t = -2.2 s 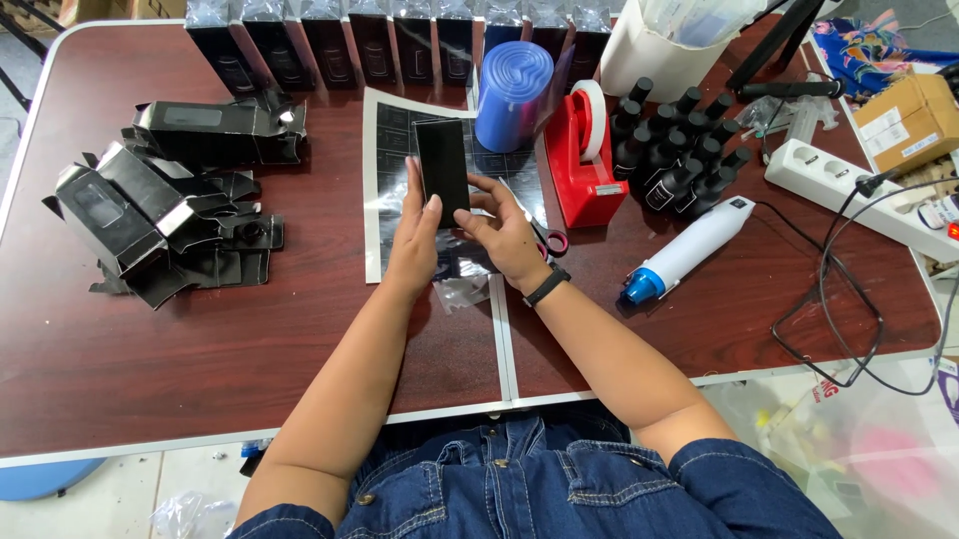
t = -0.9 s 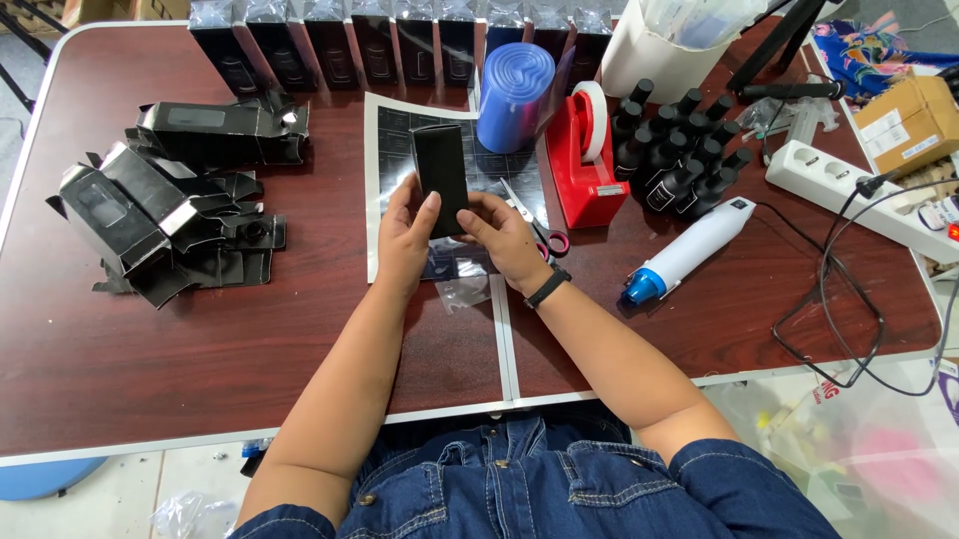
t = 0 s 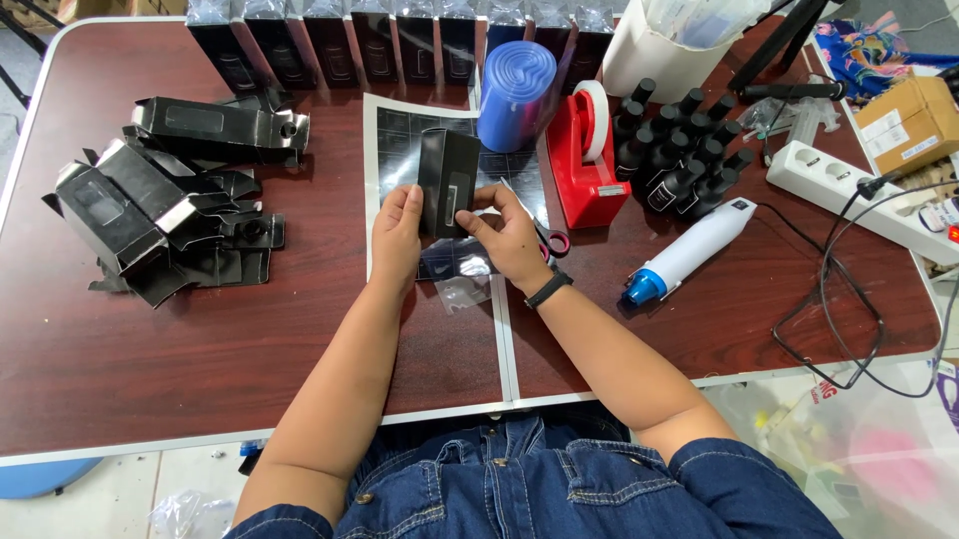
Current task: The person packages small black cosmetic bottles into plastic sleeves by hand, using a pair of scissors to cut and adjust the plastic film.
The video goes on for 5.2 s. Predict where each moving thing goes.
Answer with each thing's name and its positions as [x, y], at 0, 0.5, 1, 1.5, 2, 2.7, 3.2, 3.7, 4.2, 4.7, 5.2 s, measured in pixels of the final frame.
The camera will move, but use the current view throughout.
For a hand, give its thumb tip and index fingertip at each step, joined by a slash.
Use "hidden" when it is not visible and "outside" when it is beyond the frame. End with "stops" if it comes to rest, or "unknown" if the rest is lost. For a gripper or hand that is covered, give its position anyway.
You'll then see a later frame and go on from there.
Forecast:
small black carton box: [447, 183] [469, 193] [525, 159] [463, 197] [454, 195] stops
clear plastic sleeve: [456, 264] [456, 264] [445, 231] [308, 144] [373, 118] [421, 57] [419, 65] [418, 54] [377, 34] [373, 19] [357, 1]
left hand: [409, 190]/[426, 193] [418, 189]/[426, 191] [425, 237]/[394, 212] [318, 173]/[310, 181] [343, 143]/[322, 114] [403, 89]/[396, 77] [422, 89]/[413, 82] [424, 86]/[402, 93] [371, 54]/[368, 60] [378, 58]/[374, 74] [360, 44]/[357, 62]
right hand: [460, 210]/[469, 195] [455, 221]/[468, 184] [501, 175]/[530, 161] [451, 221]/[472, 174] [472, 165]/[488, 109] [457, 96]/[467, 91] [464, 78]/[468, 77] [464, 69]/[455, 52] [444, 112]/[451, 99] [440, 100]/[440, 97] [446, 96]/[458, 87]

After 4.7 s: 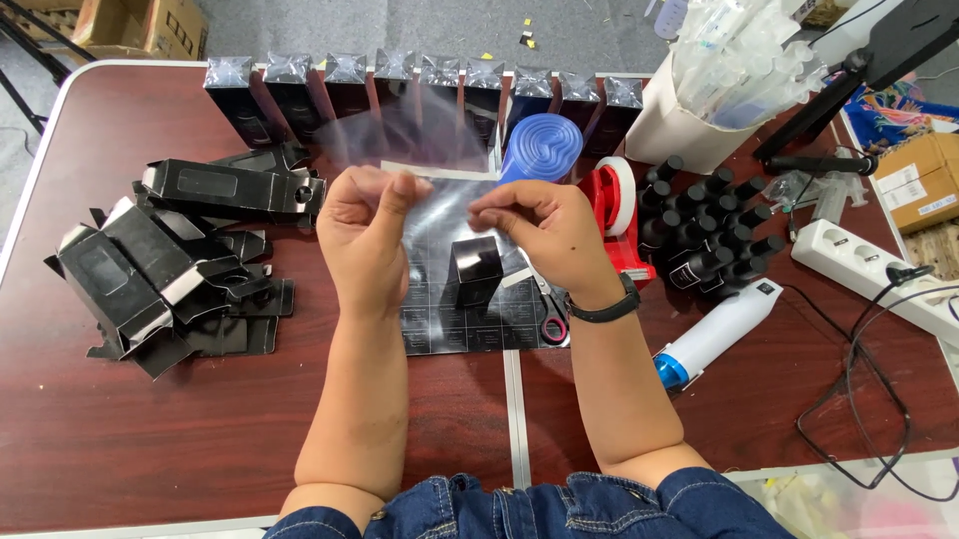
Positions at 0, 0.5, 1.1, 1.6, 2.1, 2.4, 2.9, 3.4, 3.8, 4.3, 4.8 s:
small black carton box: [475, 271] [475, 271] [472, 248] [468, 264] stops
clear plastic sleeve: [408, 142] [392, 130] [316, 140] [332, 133] [351, 152] [353, 137] [404, 143] [401, 173] [429, 290] [458, 324] [466, 337]
left hand: [409, 174]/[403, 188] [392, 164]/[387, 180] [317, 156]/[314, 165] [322, 165]/[326, 163] [333, 172]/[337, 170] [337, 174]/[352, 169] [342, 188]/[388, 131] [420, 185]/[470, 209] [410, 195]/[434, 199] [440, 236]/[437, 206] [456, 248]/[456, 221]
right hand: [470, 212]/[471, 209] [478, 210]/[490, 199] [473, 243]/[473, 203] [456, 263]/[463, 176] [465, 221]/[473, 208] [468, 216]/[472, 220] [499, 192]/[504, 195] [521, 189]/[520, 193] [500, 217]/[500, 230] [495, 230]/[495, 257] [494, 237]/[497, 261]

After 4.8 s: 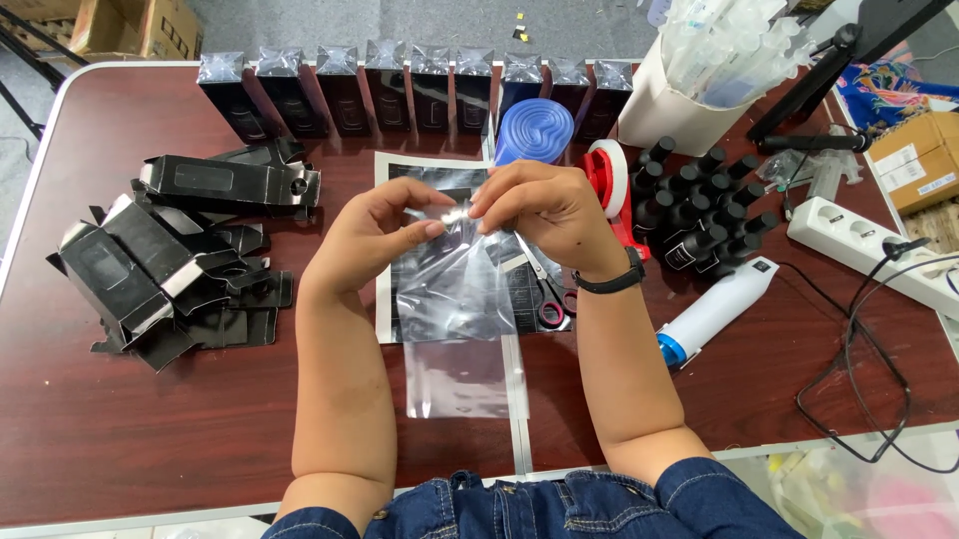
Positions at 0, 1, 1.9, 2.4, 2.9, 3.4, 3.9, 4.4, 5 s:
clear plastic sleeve: [458, 311] [480, 308] [485, 308] [444, 276] [464, 278] [464, 244] [475, 221] [490, 215] [495, 171]
left hand: [446, 226]/[446, 199] [451, 232]/[437, 209] [455, 188]/[451, 195] [432, 205]/[435, 212] [441, 207]/[440, 205] [440, 194]/[439, 191] [440, 190]/[436, 187] [437, 189]/[438, 192] [433, 209]/[432, 214]
right hand: [482, 211]/[486, 235] [484, 216]/[486, 235] [484, 193]/[472, 213] [470, 192]/[473, 205] [468, 188]/[473, 204] [470, 183]/[473, 192] [468, 177]/[474, 190] [472, 184]/[476, 191] [465, 195]/[472, 200]

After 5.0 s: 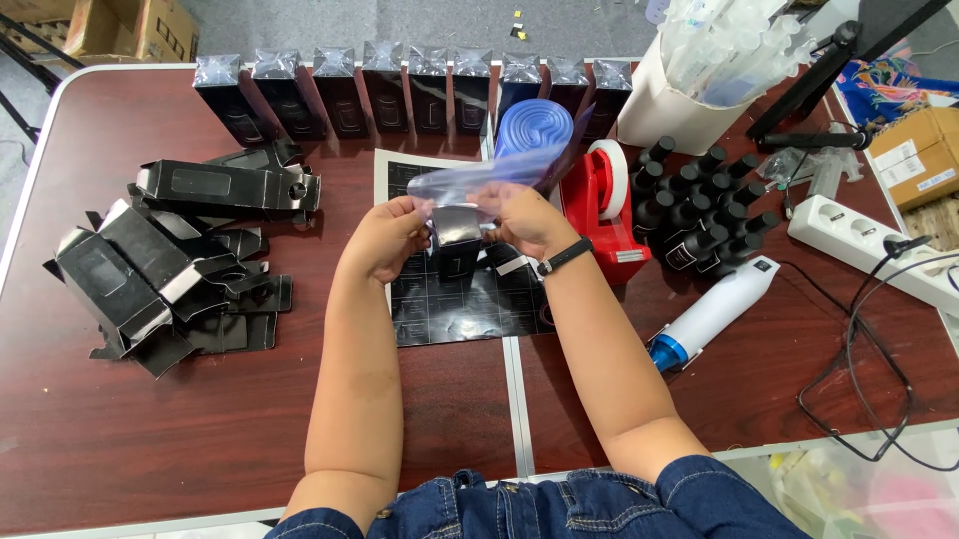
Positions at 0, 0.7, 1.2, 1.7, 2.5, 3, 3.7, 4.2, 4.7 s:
small black carton box: [456, 240] [463, 245] [463, 288] [467, 292] [462, 297] [459, 294] [465, 270] [453, 278] [482, 254]
clear plastic sleeve: [494, 172] [500, 165] [414, 173] [431, 177] [408, 184] [390, 185] [413, 183] [400, 197] [464, 205]
left hand: [432, 211]/[432, 217] [481, 264]/[464, 210] [447, 236]/[443, 234] [467, 257]/[462, 247] [429, 241]/[426, 212] [422, 239]/[428, 213] [474, 257]/[461, 226] [433, 240]/[437, 224] [496, 267]/[457, 229]
right hand: [465, 197]/[472, 202] [480, 205]/[481, 209] [472, 348]/[472, 237] [472, 338]/[484, 240] [466, 343]/[477, 251] [471, 333]/[476, 272] [486, 312]/[503, 262] [489, 308]/[508, 263] [498, 291]/[509, 249]

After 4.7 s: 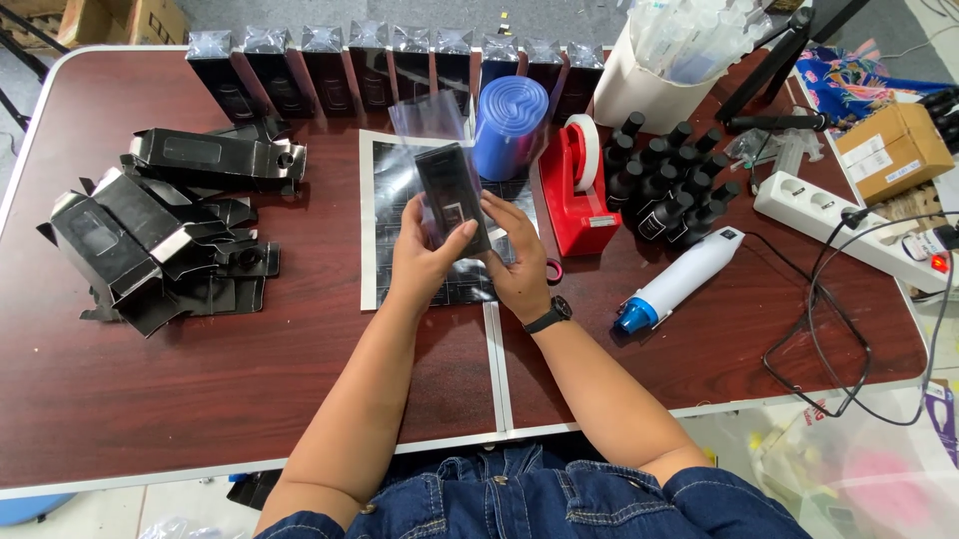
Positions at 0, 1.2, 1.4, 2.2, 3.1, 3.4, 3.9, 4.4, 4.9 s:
small black carton box: [453, 199] [463, 195] [463, 196] [388, 172] [453, 196] [455, 197] [456, 200] [417, 185] [453, 207]
clear plastic sleeve: [439, 165] [455, 173] [456, 173] [380, 153] [444, 173] [446, 175] [447, 177] [413, 165] [450, 187]
left hand: [470, 224]/[435, 193] [474, 236]/[454, 204] [476, 237]/[454, 204] [396, 202]/[389, 189] [459, 225]/[443, 200] [461, 225]/[445, 199] [464, 230]/[446, 202] [426, 209]/[416, 192] [456, 233]/[443, 207]
right hand: [472, 245]/[481, 204] [488, 237]/[500, 217] [486, 237]/[499, 218] [499, 222]/[508, 198] [466, 251]/[489, 197] [473, 249]/[491, 200] [475, 243]/[488, 204] [516, 248]/[527, 173] [472, 268]/[476, 213]

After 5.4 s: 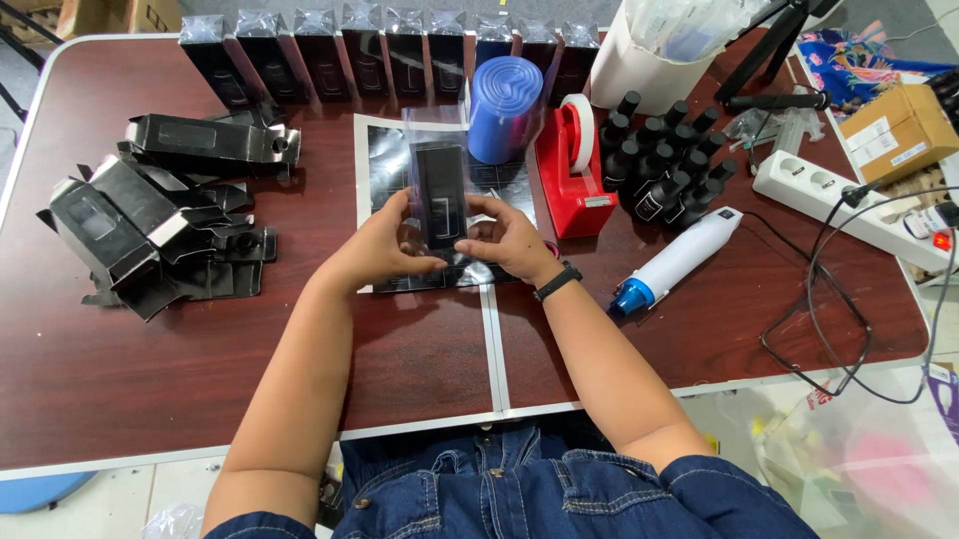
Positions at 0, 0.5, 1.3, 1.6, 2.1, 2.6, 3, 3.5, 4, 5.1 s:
small black carton box: [441, 196] [428, 211] [441, 222] [430, 224] [429, 217] [435, 215] [431, 217] [432, 220] [433, 222] [431, 231]
clear plastic sleeve: [439, 177] [427, 194] [439, 210] [430, 214] [429, 206] [435, 203] [431, 206] [432, 207] [433, 210] [431, 219]
left hand: [450, 273]/[423, 193] [415, 255]/[412, 187] [432, 263]/[420, 213] [429, 269]/[414, 228] [425, 242]/[400, 180] [431, 230]/[408, 200] [426, 227]/[403, 196] [430, 230]/[410, 200] [431, 234]/[412, 202] [432, 238]/[423, 203]
right hand: [456, 247]/[458, 197] [443, 251]/[443, 195] [446, 260]/[446, 214] [430, 253]/[439, 207] [445, 230]/[458, 180] [447, 223]/[457, 186] [442, 227]/[445, 190] [441, 226]/[435, 198] [443, 228]/[431, 201] [442, 236]/[435, 204]

